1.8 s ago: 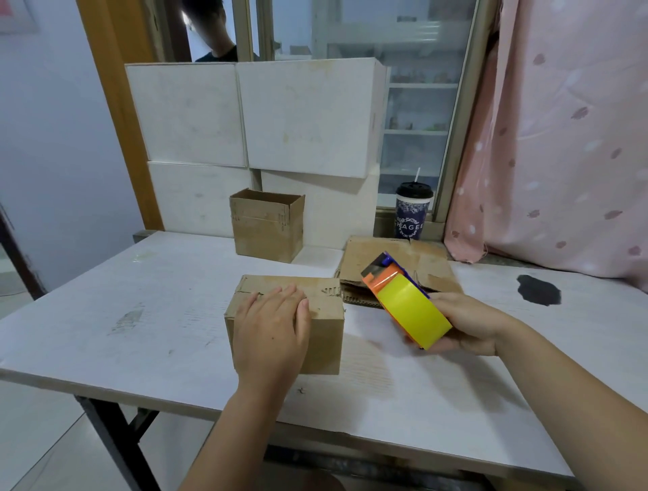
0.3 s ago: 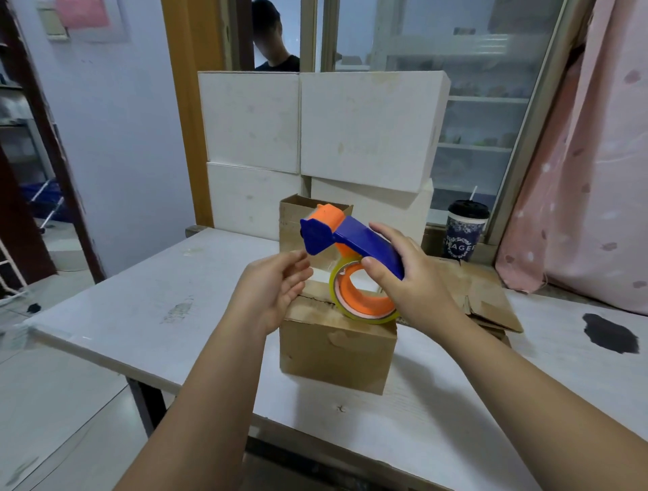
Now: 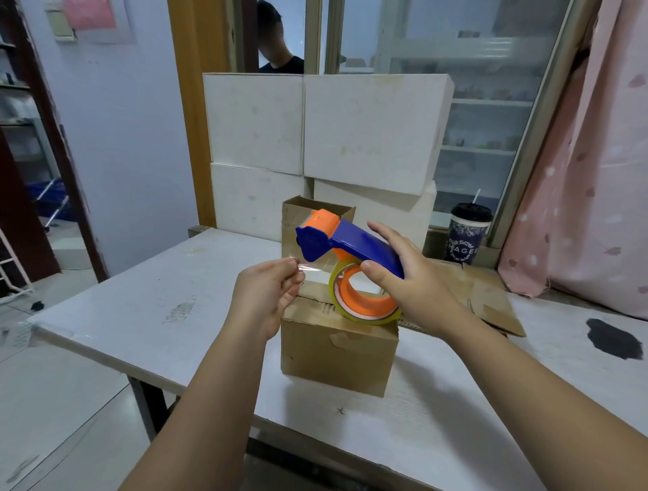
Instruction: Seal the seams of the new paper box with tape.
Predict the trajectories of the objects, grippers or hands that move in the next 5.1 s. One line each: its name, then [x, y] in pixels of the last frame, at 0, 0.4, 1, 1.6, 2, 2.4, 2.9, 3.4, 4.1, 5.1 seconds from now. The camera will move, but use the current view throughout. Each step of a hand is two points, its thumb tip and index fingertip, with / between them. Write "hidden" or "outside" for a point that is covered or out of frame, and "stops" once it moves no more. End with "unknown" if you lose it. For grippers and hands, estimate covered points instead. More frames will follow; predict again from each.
blue and orange tape dispenser with yellow tape roll: [355, 267] [348, 264] [350, 258] [343, 261] [343, 261] [344, 261] [345, 261] [332, 261] [376, 263] [411, 274]
left hand: [292, 264]/[296, 261] [280, 265]/[282, 270] [282, 280]/[288, 287] [282, 284]/[290, 294] [291, 284]/[292, 304] [270, 288]/[274, 279] [339, 306]/[298, 272] [336, 304]/[322, 280] [335, 304]/[321, 271] [332, 304]/[323, 274]
right hand: [357, 258]/[364, 219] [358, 256]/[359, 225] [369, 262]/[376, 230] [362, 264]/[375, 229] [361, 266]/[374, 228] [357, 265]/[372, 227] [358, 265]/[373, 227] [334, 269]/[329, 222] [383, 283]/[394, 235] [425, 291]/[424, 238]

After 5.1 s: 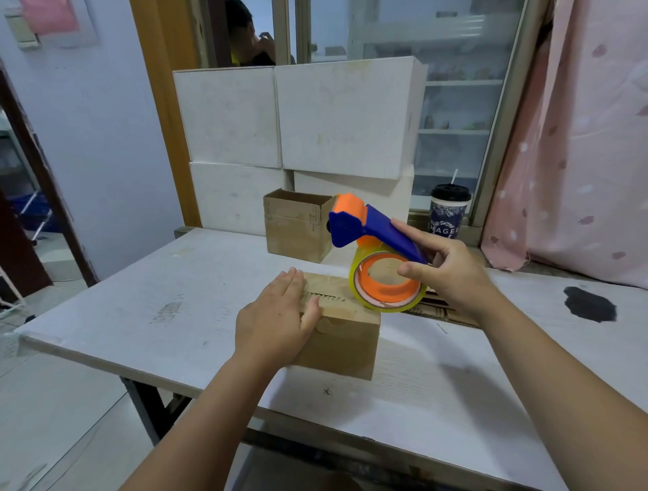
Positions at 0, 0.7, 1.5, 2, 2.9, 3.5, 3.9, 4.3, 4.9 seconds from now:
blue and orange tape dispenser with yellow tape roll: [381, 254] [408, 275] [412, 285] [421, 283] [426, 300] [441, 319] [452, 309] [463, 323] [479, 328]
left hand: [311, 291]/[302, 263] [315, 291]/[307, 262] [313, 291]/[308, 264] [311, 291]/[308, 265] [323, 292]/[325, 274] [358, 309]/[345, 279] stops
right hand: [395, 269]/[392, 219] [419, 284]/[410, 234] [424, 290]/[420, 257] [422, 283]/[418, 243] [447, 307]/[439, 271] [451, 331]/[439, 283] [465, 323]/[456, 269] [478, 339]/[462, 286] [485, 342]/[466, 294]

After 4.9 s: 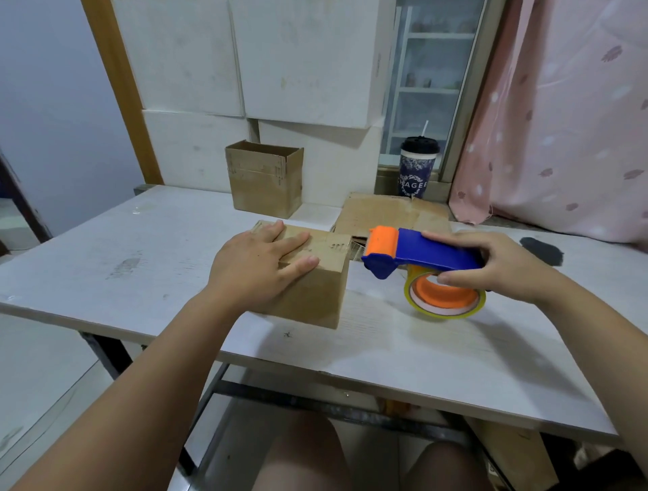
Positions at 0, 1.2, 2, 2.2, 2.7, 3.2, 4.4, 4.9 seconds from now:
blue and orange tape dispenser with yellow tape roll: [430, 268] [418, 227] [426, 280] [427, 303] [434, 317] [436, 287] [374, 191] [349, 166]
closed brown cardboard box: [296, 274] [295, 265] [304, 255] [310, 254] [309, 256] [306, 256] [296, 252] [282, 251]
left hand: [312, 254]/[309, 227] [360, 258]/[347, 243] [371, 295]/[368, 256] [371, 300]/[353, 252] [362, 288]/[363, 239] [352, 267]/[363, 234] [307, 257]/[339, 251] [264, 165]/[311, 209]
right hand: [436, 281]/[420, 236] [371, 216]/[378, 211] [414, 253]/[425, 273] [422, 269]/[424, 299] [432, 285]/[405, 306] [440, 258]/[428, 280] [398, 166]/[369, 178] [378, 158]/[358, 158]

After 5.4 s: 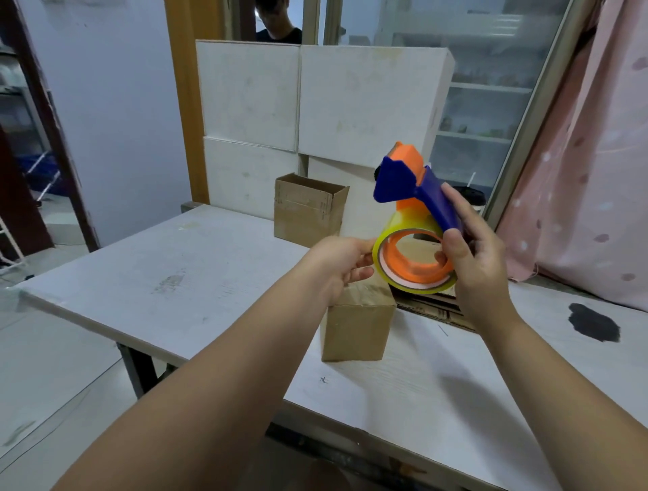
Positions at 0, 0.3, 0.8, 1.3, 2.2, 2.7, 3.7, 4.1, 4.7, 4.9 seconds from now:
blue and orange tape dispenser with yellow tape roll: [415, 225] [393, 249] [364, 253] [366, 245] [363, 232] [365, 238] [365, 241] [371, 241] [379, 244] [371, 247]
left hand: [382, 241]/[383, 249] [351, 244]/[355, 249] [307, 251]/[311, 248] [296, 274]/[311, 281] [305, 259]/[310, 262] [306, 268]/[308, 271] [310, 284]/[317, 289] [309, 281]/[314, 288] [316, 270]/[319, 287] [313, 271]/[317, 290]
right hand: [446, 220]/[444, 185] [409, 246]/[409, 207] [368, 238]/[358, 201] [383, 253]/[386, 211] [376, 242]/[391, 211] [380, 242]/[378, 204] [385, 240]/[381, 203] [390, 255]/[394, 209] [399, 253]/[390, 210] [392, 257]/[381, 213]

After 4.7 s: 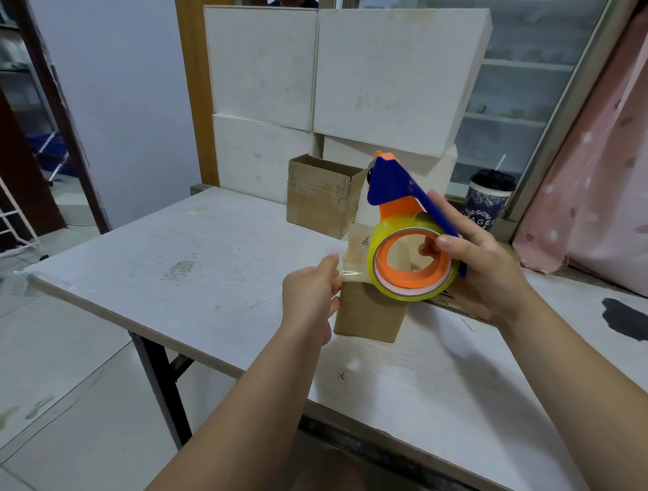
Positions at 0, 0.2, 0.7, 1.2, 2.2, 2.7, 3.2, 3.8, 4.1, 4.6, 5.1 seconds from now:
blue and orange tape dispenser with yellow tape roll: [409, 233] [401, 237] [399, 234] [398, 233] [424, 247] [446, 255] [463, 272] [449, 289] [442, 295] [441, 293] [457, 286]
closed brown cardboard box: [372, 296] [372, 296] [372, 296] [377, 295] [375, 292] [376, 285] [377, 285] [376, 280] [379, 279] [377, 280] [372, 279]
left hand: [335, 260]/[339, 278] [332, 261]/[336, 281] [336, 259]/[340, 288] [380, 287]/[357, 252] [356, 304]/[357, 273] [353, 303]/[357, 273] [351, 306]/[357, 274] [364, 311]/[377, 280] [387, 296]/[383, 292] [391, 312]/[382, 286] [374, 285]/[376, 269]
right hand: [432, 244]/[422, 195] [424, 248]/[412, 198] [416, 239]/[413, 193] [412, 238]/[408, 191] [451, 266]/[413, 207] [468, 269]/[439, 212] [483, 286]/[459, 232] [462, 309]/[450, 263] [457, 323]/[449, 286] [437, 305]/[442, 259] [459, 292]/[458, 233]

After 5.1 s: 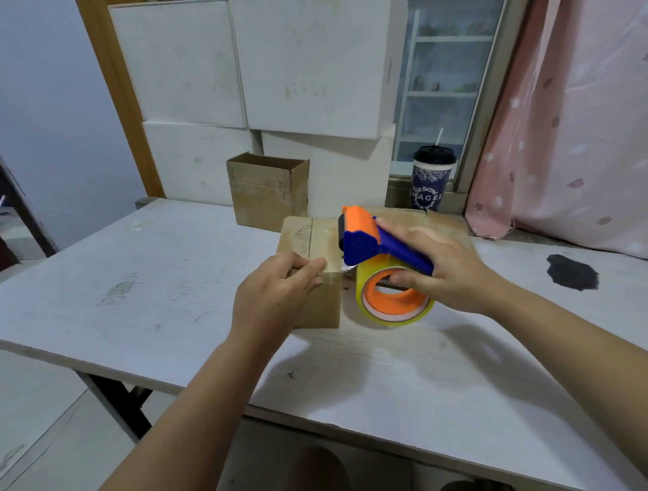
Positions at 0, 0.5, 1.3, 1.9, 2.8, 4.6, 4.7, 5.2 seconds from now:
blue and orange tape dispenser with yellow tape roll: [387, 266] [404, 274] [415, 287] [412, 292] [408, 265] [428, 315] [425, 311] [382, 223]
closed brown cardboard box: [309, 272] [307, 271] [307, 272] [307, 272] [301, 269] [305, 263] [306, 263] [308, 258]
left hand: [313, 278]/[314, 261] [314, 267]/[312, 253] [309, 276]/[315, 257] [311, 275]/[315, 259] [342, 275]/[332, 256] [322, 289]/[329, 279] [324, 282]/[331, 274] [329, 276]/[342, 254]
right hand: [389, 273]/[381, 213] [405, 283]/[395, 225] [413, 298]/[396, 243] [399, 296]/[374, 254] [356, 256]/[341, 244] [418, 277]/[393, 309] [422, 277]/[390, 312] [413, 201]/[362, 211]

